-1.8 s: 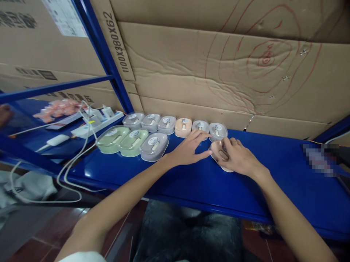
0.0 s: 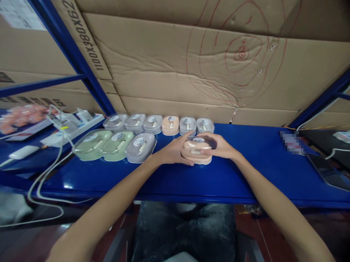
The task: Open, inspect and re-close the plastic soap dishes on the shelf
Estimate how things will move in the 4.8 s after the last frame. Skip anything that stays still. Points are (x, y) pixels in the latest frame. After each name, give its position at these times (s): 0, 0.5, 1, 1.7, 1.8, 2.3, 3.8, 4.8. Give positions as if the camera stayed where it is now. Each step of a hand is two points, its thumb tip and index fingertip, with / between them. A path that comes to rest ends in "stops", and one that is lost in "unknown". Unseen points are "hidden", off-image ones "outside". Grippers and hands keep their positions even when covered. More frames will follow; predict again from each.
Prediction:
peach soap dish inner tray: (196, 154) (195, 149) (195, 149) (194, 149) (193, 149) (193, 149) (202, 132) (195, 147)
clear lid of peach soap dish: (199, 143) (230, 129) (228, 131) stops
left hand: (194, 167)/(195, 131) (193, 164)/(193, 139) (192, 164)/(194, 138) (193, 163)/(194, 137) (193, 163)/(194, 136) (193, 163)/(191, 134) (189, 162)/(190, 130) unknown
right hand: (201, 152)/(197, 136) (226, 131)/(233, 124) (224, 136)/(232, 127) (192, 162)/(190, 142) (192, 162)/(189, 142) (191, 161)/(189, 145) (206, 134)/(202, 133) (194, 157)/(192, 141)

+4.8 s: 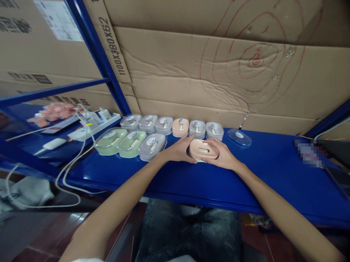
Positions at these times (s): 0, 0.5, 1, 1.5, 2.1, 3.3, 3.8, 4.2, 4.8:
peach soap dish with white base: (202, 155) (203, 156) (202, 154) (203, 154) (203, 154) (204, 154) (204, 153) (202, 151) (194, 156)
clear lid of peach soap dish: (239, 138) (239, 138) (239, 138) (239, 138) (237, 136) (205, 149) (204, 149) (202, 147) (194, 152)
right hand: (202, 160)/(201, 143) (202, 161)/(201, 144) (201, 163)/(200, 144) (214, 144)/(214, 134) (231, 137)/(236, 132) (202, 159)/(200, 144) (201, 158)/(200, 143) (200, 155)/(201, 140) (202, 149)/(202, 149)

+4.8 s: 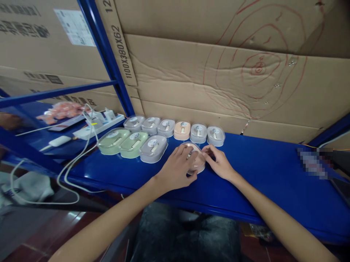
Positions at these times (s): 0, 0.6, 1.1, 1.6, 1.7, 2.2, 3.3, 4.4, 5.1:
peach soap dish with white base: (194, 159) (176, 152) (177, 151) (174, 152) stops
clear lid of peach soap dish: (194, 156) (176, 148) stops
gray soap dish with white base: (215, 136) (215, 136) (219, 139) (224, 146) (223, 150) (218, 157) (218, 159) (216, 159) (217, 162)
clear lid of gray soap dish: (215, 133) (215, 133) (219, 136) (224, 143) (223, 146) (218, 153) (234, 141) (237, 143) (237, 143)
left hand: (195, 170)/(198, 156) (177, 162)/(183, 150) (179, 161)/(184, 149) (213, 159)/(214, 139) (217, 162)/(218, 139) (218, 168)/(220, 145) (215, 170)/(213, 143) stops
right hand: (202, 153)/(202, 153) (210, 150)/(212, 136) (216, 145)/(223, 137) (227, 156)/(225, 137) (228, 159)/(223, 139) (216, 167)/(212, 145) (229, 148)/(237, 137) (213, 167)/(208, 150) (214, 164)/(210, 149)

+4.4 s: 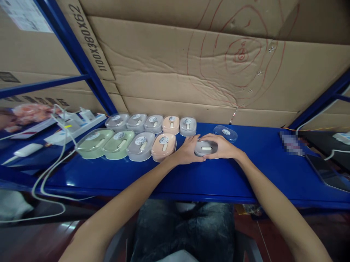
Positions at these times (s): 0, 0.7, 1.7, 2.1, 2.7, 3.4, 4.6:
clear lid of gray soap dish: (225, 132) (225, 132) (225, 132) (225, 132) (225, 132) (222, 131) (207, 143)
right hand: (204, 158)/(198, 142) (205, 155)/(200, 141) (206, 149)/(203, 136) (206, 154)/(200, 139) (205, 156)/(199, 140) (217, 133)/(220, 123) (207, 152)/(202, 140)

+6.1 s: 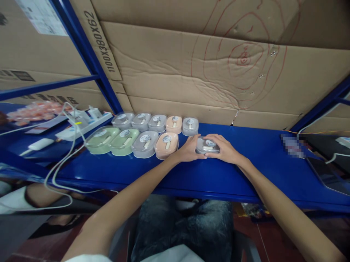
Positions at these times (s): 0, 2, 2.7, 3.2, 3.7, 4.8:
peach soap dish with white base: (167, 146) (167, 146) (206, 151) (247, 143) (256, 135) (254, 131)
clear lid of peach soap dish: (167, 143) (167, 143) (207, 147) (248, 139) (256, 132) (254, 128)
gray soap dish with white base: (208, 148) (188, 147) (228, 151) (264, 145) hidden (276, 135)
clear lid of gray soap dish: (208, 144) (187, 143) (228, 147) (265, 141) hidden (276, 132)
green soap dish: (102, 140) hidden (139, 147) (191, 146) (206, 140) (207, 127)
green soap dish: (124, 142) hidden (164, 148) (212, 146) (226, 139) (226, 131)
gray soap dish: (145, 144) (145, 144) (186, 149) (229, 142) (240, 135) (240, 131)
right hand: (205, 156)/(202, 139) (176, 157)/(188, 134) (210, 168)/(213, 147) (252, 152)/(253, 140) unknown

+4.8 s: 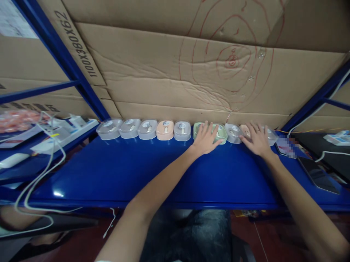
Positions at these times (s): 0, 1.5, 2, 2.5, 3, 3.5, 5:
gray soap dish: (182, 130) (182, 159) (182, 155) (183, 152) (187, 150) (186, 153) (180, 152)
clear lid of gray soap dish: (182, 127) (181, 154) (180, 150) (182, 148) (186, 146) (190, 144) (213, 153)
left hand: (222, 140)/(216, 126) (181, 170)/(184, 139) (180, 167)/(183, 137) (181, 162)/(182, 135) (187, 160)/(184, 135) (185, 162)/(181, 135) (178, 166)/(179, 138)
right hand: (240, 135)/(245, 124) (184, 167)/(179, 144) (181, 164)/(179, 140) (179, 162)/(182, 138) (185, 159)/(186, 138) (191, 151)/(189, 139) (179, 164)/(177, 148)

